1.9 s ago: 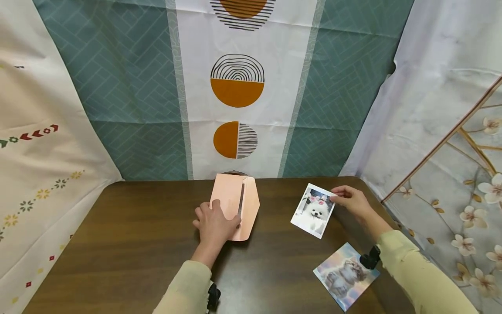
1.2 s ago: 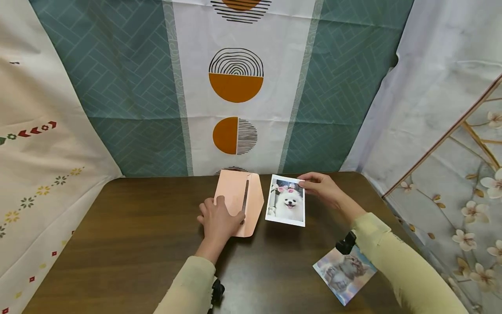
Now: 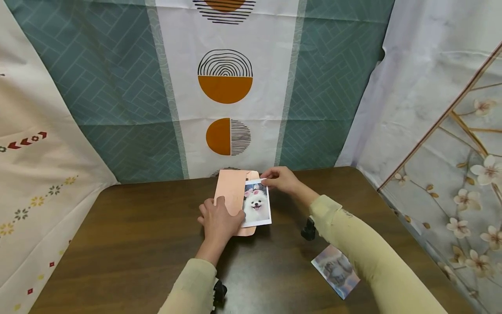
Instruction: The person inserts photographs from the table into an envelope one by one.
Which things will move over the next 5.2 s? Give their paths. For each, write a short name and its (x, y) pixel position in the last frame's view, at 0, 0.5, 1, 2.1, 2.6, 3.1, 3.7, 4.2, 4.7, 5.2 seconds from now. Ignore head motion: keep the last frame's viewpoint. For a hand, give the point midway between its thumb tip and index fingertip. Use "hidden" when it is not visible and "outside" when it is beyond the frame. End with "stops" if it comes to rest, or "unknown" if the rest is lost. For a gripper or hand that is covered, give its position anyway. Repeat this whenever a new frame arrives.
white puppy photograph: (255, 202) (252, 202) (250, 202) (248, 202) (247, 201) (236, 200) stops
right hand: (259, 181) (253, 178) (256, 182) (248, 182) (248, 181) (255, 178) (293, 185) (316, 202) (338, 226) (342, 245)

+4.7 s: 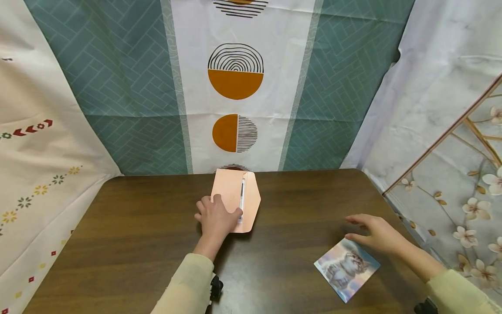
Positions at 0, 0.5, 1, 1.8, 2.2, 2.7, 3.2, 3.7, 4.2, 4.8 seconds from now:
pastel kitten photograph: (347, 269) (345, 269) (341, 266) (317, 248) (309, 241) (301, 234) stops
right hand: (344, 228) (347, 247) (341, 247) (314, 230) (304, 225) (295, 219) (308, 207) (319, 209) (315, 215) (315, 218)

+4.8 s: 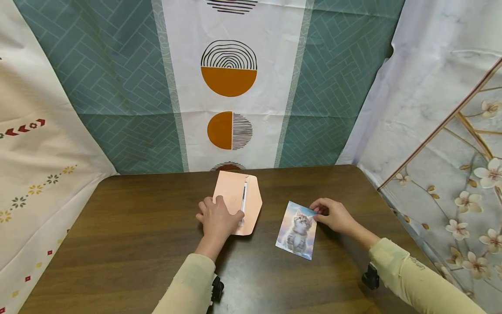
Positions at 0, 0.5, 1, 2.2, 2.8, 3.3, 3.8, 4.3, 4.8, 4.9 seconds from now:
pastel kitten photograph: (297, 229) (296, 222) (289, 214) (258, 204) (253, 200) (254, 200) (251, 199) stops
left hand: (229, 208) (230, 208) (230, 208) (231, 205) (233, 204) (234, 203) stops
right hand: (310, 214) (310, 200) (289, 187) (262, 178) (257, 176) (259, 182) (253, 182) stops

